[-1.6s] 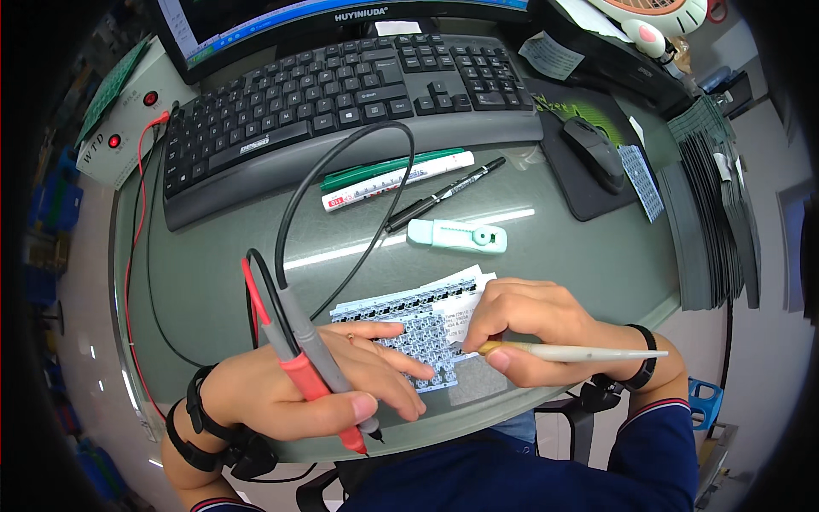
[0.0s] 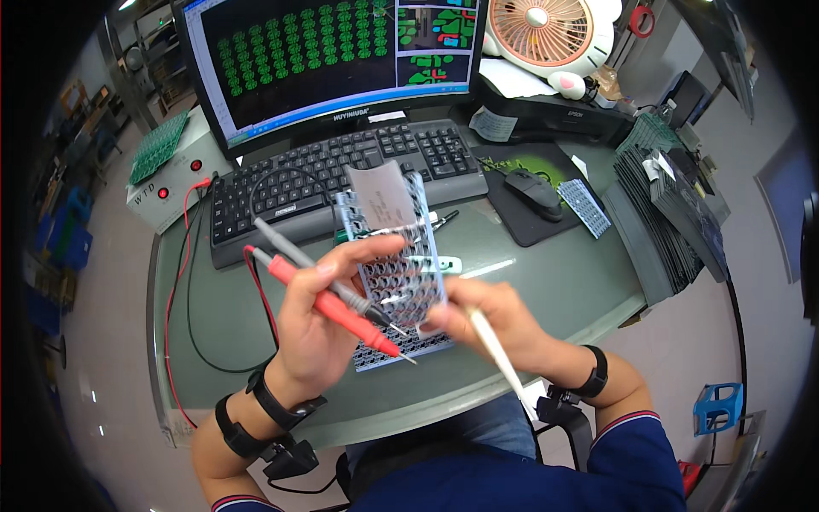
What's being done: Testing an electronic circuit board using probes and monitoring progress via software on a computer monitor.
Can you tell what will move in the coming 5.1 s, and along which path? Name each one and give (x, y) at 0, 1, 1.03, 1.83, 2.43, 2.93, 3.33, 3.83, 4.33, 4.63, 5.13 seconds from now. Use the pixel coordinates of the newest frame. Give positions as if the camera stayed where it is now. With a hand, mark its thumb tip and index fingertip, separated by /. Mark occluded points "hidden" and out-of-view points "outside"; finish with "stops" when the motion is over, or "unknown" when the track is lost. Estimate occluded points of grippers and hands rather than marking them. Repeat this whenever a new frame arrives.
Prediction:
red test probe: (335, 308) (362, 357) (361, 357) (298, 305) (300, 302) (326, 293) (348, 305) stops
grey test probe: (320, 271) (375, 327) (374, 327) (286, 273) (292, 272) (315, 266) (334, 284) stops
white-handled craft knife: (499, 358) (506, 325) (523, 319) (557, 297) (588, 233) (588, 223) (543, 211) (537, 241) (522, 224) (506, 180) (475, 177)
light blue circuit board panel: (394, 262) (430, 327) (428, 327) (501, 245) (578, 202) (574, 197) (579, 201) stops
white printed paper slip: (381, 196) (478, 302) (489, 292) (517, 321) stops
left hand: (321, 256)/(387, 263) (396, 361)/(408, 385) (395, 361)/(408, 385) (291, 266)/(339, 294) (287, 260)/(329, 289) (341, 260)/(360, 286) (385, 305)/(388, 295) (385, 313)/(384, 301) stops
right hand: (444, 303)/(425, 290) (480, 316)/(479, 305) (490, 306)/(494, 293) (526, 293)/(546, 255) (575, 230)/(596, 215) (577, 221)/(595, 196) (500, 177)/(498, 149) (487, 194)/(478, 198) (483, 192)/(480, 174) (474, 144)/(471, 146) (454, 144)/(457, 144)

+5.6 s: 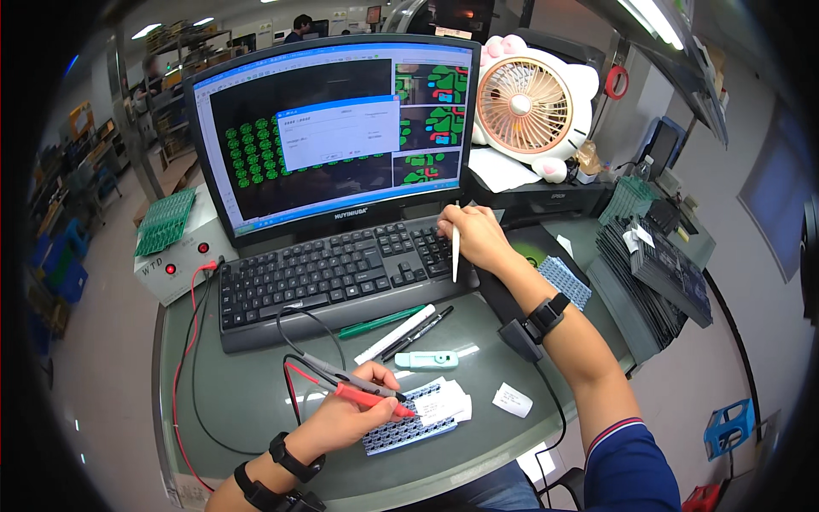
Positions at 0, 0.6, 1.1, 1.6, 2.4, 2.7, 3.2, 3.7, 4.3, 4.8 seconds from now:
red test probe: (366, 399) (371, 395) (308, 357) (301, 349) (276, 347) (271, 347) (282, 347) (330, 407) (356, 429) (345, 419)
grey test probe: (352, 379) (357, 374) (283, 335) (283, 327) (256, 331) (253, 333) (276, 330) (323, 383) (362, 409) (350, 400)
white-handled craft knife: (456, 252) (448, 260) (474, 303) (424, 418) (447, 425) (457, 420) (469, 411) (482, 406) (485, 422) (487, 442)
white printed paper slip: (436, 406) (436, 406) (436, 406) hidden hidden (435, 417) (436, 407) (439, 406) (439, 414) (438, 424)
left hand: (394, 405)/(394, 393) (401, 401)/(402, 390) (335, 344)/(345, 343) (303, 327)/(324, 337) (273, 321)/(304, 330) (266, 323)/(299, 334) (313, 338)/(311, 333) (374, 422)/(376, 409) (392, 434)/(399, 455) (379, 417)/(395, 448)
right hand: (444, 227)/(446, 226) (431, 235)/(434, 232) (441, 271)/(439, 262) (412, 441)/(389, 389) (432, 448)/(404, 399) (442, 447)/(418, 398) (453, 435)/(445, 397) (463, 428)/(460, 395) (473, 418)/(465, 413) (473, 435)/(468, 431)

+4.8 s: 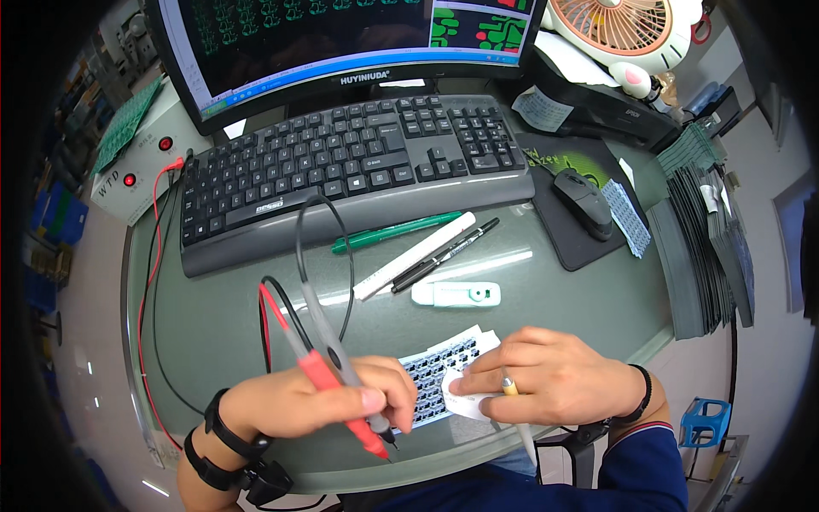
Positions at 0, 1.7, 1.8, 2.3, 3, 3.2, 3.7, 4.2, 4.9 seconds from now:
red test probe: (333, 390) (243, 377) (243, 359) (231, 367) (301, 346) (311, 356) (325, 356) (329, 350) (346, 347)
grey test probe: (340, 361) (241, 310) (243, 294) (228, 309) (288, 300) (293, 304) (299, 307) (311, 304) (326, 298)
white-handled craft knife: (522, 425) (567, 481) (543, 434) (509, 385) (514, 389) (514, 390) (511, 391) (631, 254) (579, 229)
light blue circuit board panel: (435, 379) (379, 459) (397, 413) (419, 379) (429, 388) (430, 387) (428, 389) (428, 381) (428, 381)
white printed paper slip: (463, 396) hidden (306, 459) (346, 405) (358, 411) (360, 414) (360, 416) (360, 409) (360, 409)
left hand: (383, 396)/(402, 430) (249, 359)/(261, 406) (261, 350)/(266, 391) (256, 355)/(270, 400) (355, 372)/(365, 351) (363, 382)/(368, 361) (380, 375)/(377, 350) (383, 366)/(374, 344) (391, 367)/(391, 343)
right hand: (505, 411)/(500, 406) (480, 500)/(487, 467) (481, 443)/(489, 404) (479, 405)/(481, 376) (488, 413)/(490, 382) (487, 412)/(492, 383) (486, 409)/(498, 385) (604, 178)/(591, 176) (565, 211)/(569, 185)

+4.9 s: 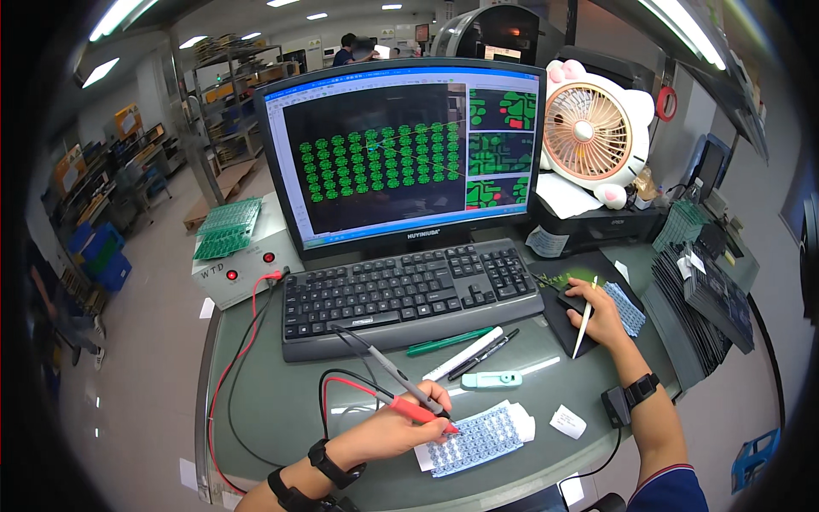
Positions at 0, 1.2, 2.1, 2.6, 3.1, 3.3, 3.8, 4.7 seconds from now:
grey test probe: (406, 381) (407, 379) (408, 380) (408, 381) (406, 381) (405, 381) (405, 381) (480, 351)
white-handled craft knife: (584, 326) (585, 324) (584, 326) (584, 326) (584, 326) (583, 326) (583, 326) (505, 397)
right hand: (572, 315)/(572, 295) (571, 318)/(572, 291) (572, 318)/(574, 288) (572, 319)/(575, 292) (573, 319)/(575, 297) (572, 319)/(574, 297) (573, 319)/(574, 299) (459, 381)/(476, 366)

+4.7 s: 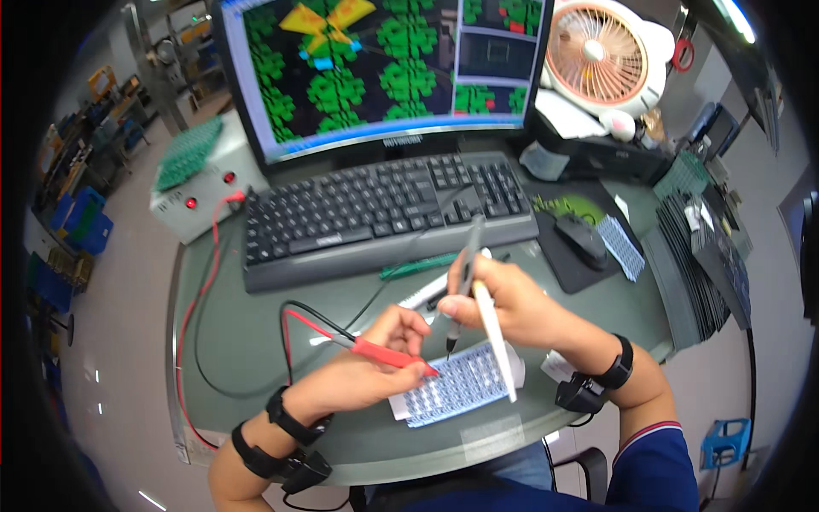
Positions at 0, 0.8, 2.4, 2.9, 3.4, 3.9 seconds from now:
red test probe: (388, 356) (379, 370) (376, 368) (383, 367) (382, 369) (376, 363)
grey test probe: (466, 279) (523, 353) (525, 351) (531, 345) stops
white-handled craft knife: (494, 337) (535, 385) (533, 387) (537, 380) stops
left hand: (425, 370)/(426, 335) (419, 380)/(408, 355) (421, 379)/(404, 352) (429, 375)/(411, 350) (426, 379)/(412, 351) (423, 374)/(402, 347)
right hand: (440, 314)/(460, 296) (478, 375)/(495, 360) (474, 374)/(495, 362) (478, 364)/(500, 357) stops

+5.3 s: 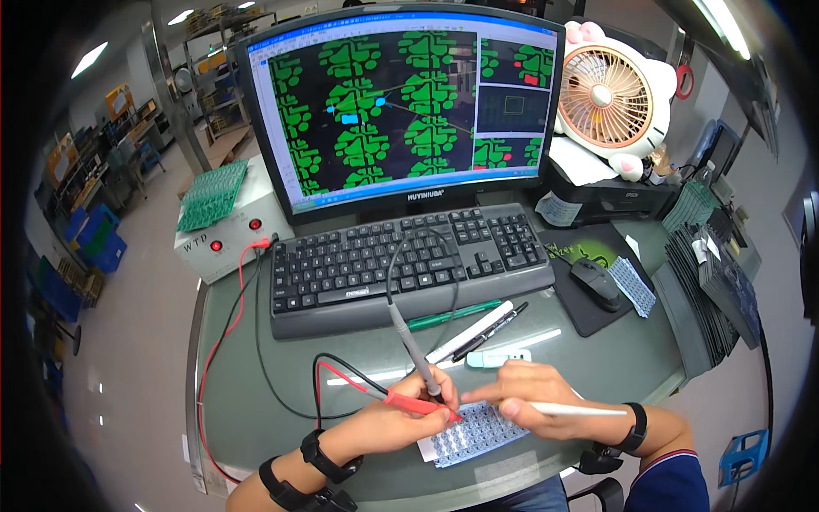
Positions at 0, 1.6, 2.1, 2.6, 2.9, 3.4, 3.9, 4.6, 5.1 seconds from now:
red test probe: (415, 404) (409, 410) (408, 411) (407, 411) (406, 410) (405, 410) (404, 410) (404, 409) (369, 358)
grey test probe: (415, 349) (396, 351) (392, 351) (391, 352) (390, 351) (389, 350) (388, 349) (389, 348) (343, 315)
white-handled craft knife: (569, 410) (545, 447) (544, 449) (545, 448) (545, 448) (545, 449) (544, 451) (545, 450) (502, 446)
light blue circuit board panel: (477, 433) (474, 425) (474, 425) (474, 425) (474, 424) (474, 425) (473, 425) (473, 425) (454, 432)
white printed paper slip: (427, 449) (430, 454) (430, 454) (430, 454) (430, 454) (429, 454) (429, 454) (430, 454) (419, 435)
left hand: (450, 415)/(447, 400) (448, 417)/(443, 402) (445, 419)/(442, 401) (445, 419)/(442, 400) (445, 418)/(442, 400) (445, 418)/(442, 400) (445, 417)/(443, 399) (446, 417)/(443, 399) (414, 362)/(403, 357)
right hand: (491, 414)/(478, 394) (490, 432)/(502, 426) (489, 431)/(502, 425) (490, 430)/(502, 425) (490, 430)/(502, 425) (489, 431)/(503, 425) (490, 434)/(500, 425) (490, 433)/(500, 424) (468, 460)/(462, 416)

